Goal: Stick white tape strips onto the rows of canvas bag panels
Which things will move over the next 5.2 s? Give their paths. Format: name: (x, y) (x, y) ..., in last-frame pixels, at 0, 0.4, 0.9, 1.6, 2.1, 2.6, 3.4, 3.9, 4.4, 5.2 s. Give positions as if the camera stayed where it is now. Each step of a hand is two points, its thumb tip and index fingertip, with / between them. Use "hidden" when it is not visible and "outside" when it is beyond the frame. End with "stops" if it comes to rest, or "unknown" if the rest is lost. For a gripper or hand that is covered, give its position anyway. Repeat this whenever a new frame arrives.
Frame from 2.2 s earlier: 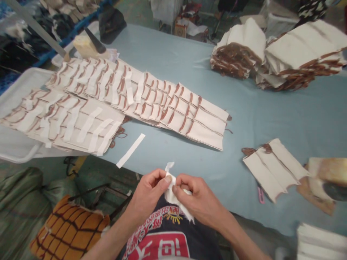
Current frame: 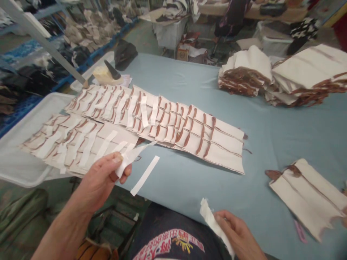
bunch of white tape strips: (215, 225) (225, 229) (243, 233) (261, 236) (251, 229) (238, 221) (234, 216) (240, 227) (245, 249) (269, 259)
white tape strip: (130, 156) (164, 199) (191, 190) (176, 178) (179, 177) stops
left hand: (126, 158)/(121, 172) (165, 196)/(166, 209) (187, 189)/(184, 207) (171, 192)/(173, 201) (169, 206)/(166, 218) (210, 215)/(225, 222) (224, 212)/(232, 221) (244, 249)/(238, 246) (242, 256)/(235, 259) (237, 249)/(234, 254)
right hand: (212, 213)/(213, 226) (224, 218)/(223, 230) (241, 223)/(241, 235) (258, 222)/(253, 233) (251, 211)/(243, 220) (256, 204)/(226, 201) (253, 217)/(225, 195) (246, 239)/(230, 198) outside/(227, 213) outside/(262, 247)

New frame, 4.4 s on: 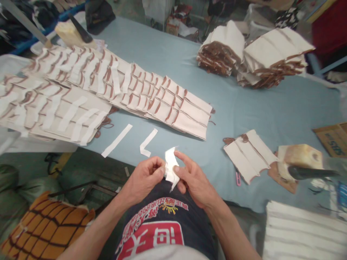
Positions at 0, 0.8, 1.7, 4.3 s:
bunch of white tape strips: (171, 167) (184, 168) (180, 189) (197, 159)
left hand: (166, 168)/(163, 174) (162, 163)/(166, 175) (156, 169)/(159, 170) (124, 126)/(121, 132)
right hand: (173, 164)/(171, 154) (198, 174)/(182, 163) (185, 191)/(172, 184) (194, 155)/(191, 160)

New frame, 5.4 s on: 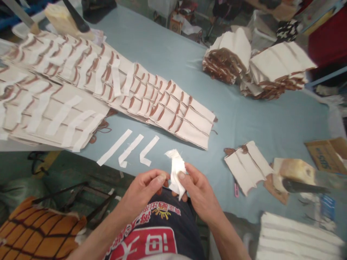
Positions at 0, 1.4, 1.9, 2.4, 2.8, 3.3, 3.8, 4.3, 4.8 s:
bunch of white tape strips: (177, 173) hidden hidden (187, 202) (190, 184) (167, 190) (123, 196) (120, 182) (128, 181)
white tape strip: (130, 149) (130, 149) (130, 149) (130, 149) (130, 149) (130, 149) (130, 149) (130, 149) (128, 160)
white tape strip: hidden (116, 156) (102, 143) (118, 156) (116, 162) (109, 155) (113, 156) (109, 161) (117, 140)
left hand: (168, 177)/(171, 186) (103, 164)/(98, 170) (87, 144)/(80, 152) (109, 154)/(99, 164) (103, 163)/(95, 174) (94, 154)/(92, 164) (101, 154)/(99, 163) (100, 157)/(98, 166) (112, 126)/(108, 131)

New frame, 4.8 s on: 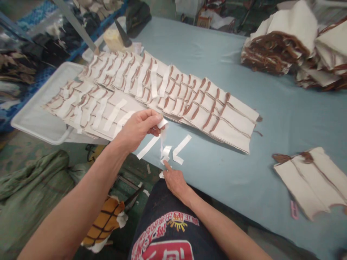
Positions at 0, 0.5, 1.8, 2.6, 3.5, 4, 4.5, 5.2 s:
white tape strip: (166, 154) (174, 152) (167, 149) (169, 150) (167, 151) (170, 150) (176, 148) (178, 148)
white tape strip: (163, 134) (172, 95) (140, 135) (136, 140) (140, 138) stops
left hand: (165, 119)/(159, 125) (167, 92)/(161, 96) (131, 147)/(130, 152) (125, 154)/(128, 156) (131, 151)/(132, 153) (137, 159)/(135, 157) (173, 147)/(171, 147) (172, 153)/(170, 153)

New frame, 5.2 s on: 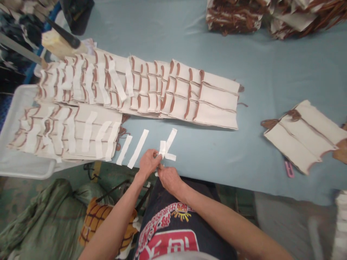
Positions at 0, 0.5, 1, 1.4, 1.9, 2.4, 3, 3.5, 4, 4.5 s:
bunch of white tape strips: (157, 173) (157, 174) (157, 174) (157, 173) (158, 174) (167, 168) (169, 169) (177, 170) (182, 168) (182, 168)
white tape strip: (170, 142) (170, 142) (170, 142) (170, 142) (170, 142) (164, 143) (165, 149) (172, 149) (177, 146) (177, 147)
white tape strip: (162, 150) (157, 152) (155, 148) (158, 149) (156, 149) (154, 148) (147, 135) (152, 147) (155, 143) (154, 145)
left hand: (161, 154)/(160, 154) (155, 145)/(155, 148) (155, 136)/(157, 138) (158, 135)/(159, 136) (156, 133)/(157, 134) (155, 134)/(156, 134) (149, 128)/(150, 125) (154, 145)/(155, 139) (158, 145)/(158, 136) (149, 143)/(151, 128)
right hand: (163, 174)/(160, 175) (162, 174)/(161, 174) (160, 173)/(161, 174) (160, 173)/(160, 175) (163, 174)/(162, 177) (169, 162)/(168, 163) (176, 169)/(175, 172) (187, 165)/(183, 166) (193, 163)/(190, 162) (193, 162)/(190, 162)

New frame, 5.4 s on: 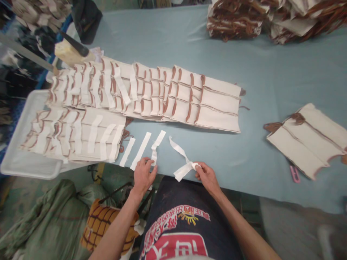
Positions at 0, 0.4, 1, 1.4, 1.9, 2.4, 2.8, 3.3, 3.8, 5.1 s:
bunch of white tape strips: (184, 171) (184, 171) (185, 174) (181, 177) (195, 175) (217, 179) (212, 181) (214, 176) (216, 185) (201, 171)
white tape strip: (178, 149) (179, 149) (179, 151) (174, 154) (172, 152) (173, 159) stops
left hand: (157, 166)/(155, 163) (166, 168)/(166, 167) (183, 159)/(181, 161) (172, 155)/(174, 158) (169, 157)/(170, 160) (165, 170)/(162, 163) (171, 184)/(169, 175) (206, 191)/(205, 186) (222, 189)/(224, 184) (192, 168)/(192, 174)
right hand: (196, 164)/(193, 166) (196, 167)/(192, 168) (189, 177)/(188, 181) (188, 185)/(187, 189) (207, 183)/(207, 189) (221, 178)/(220, 190) (217, 177)/(211, 188) (224, 167)/(213, 178) (229, 180)/(228, 200) (217, 176)/(217, 189)

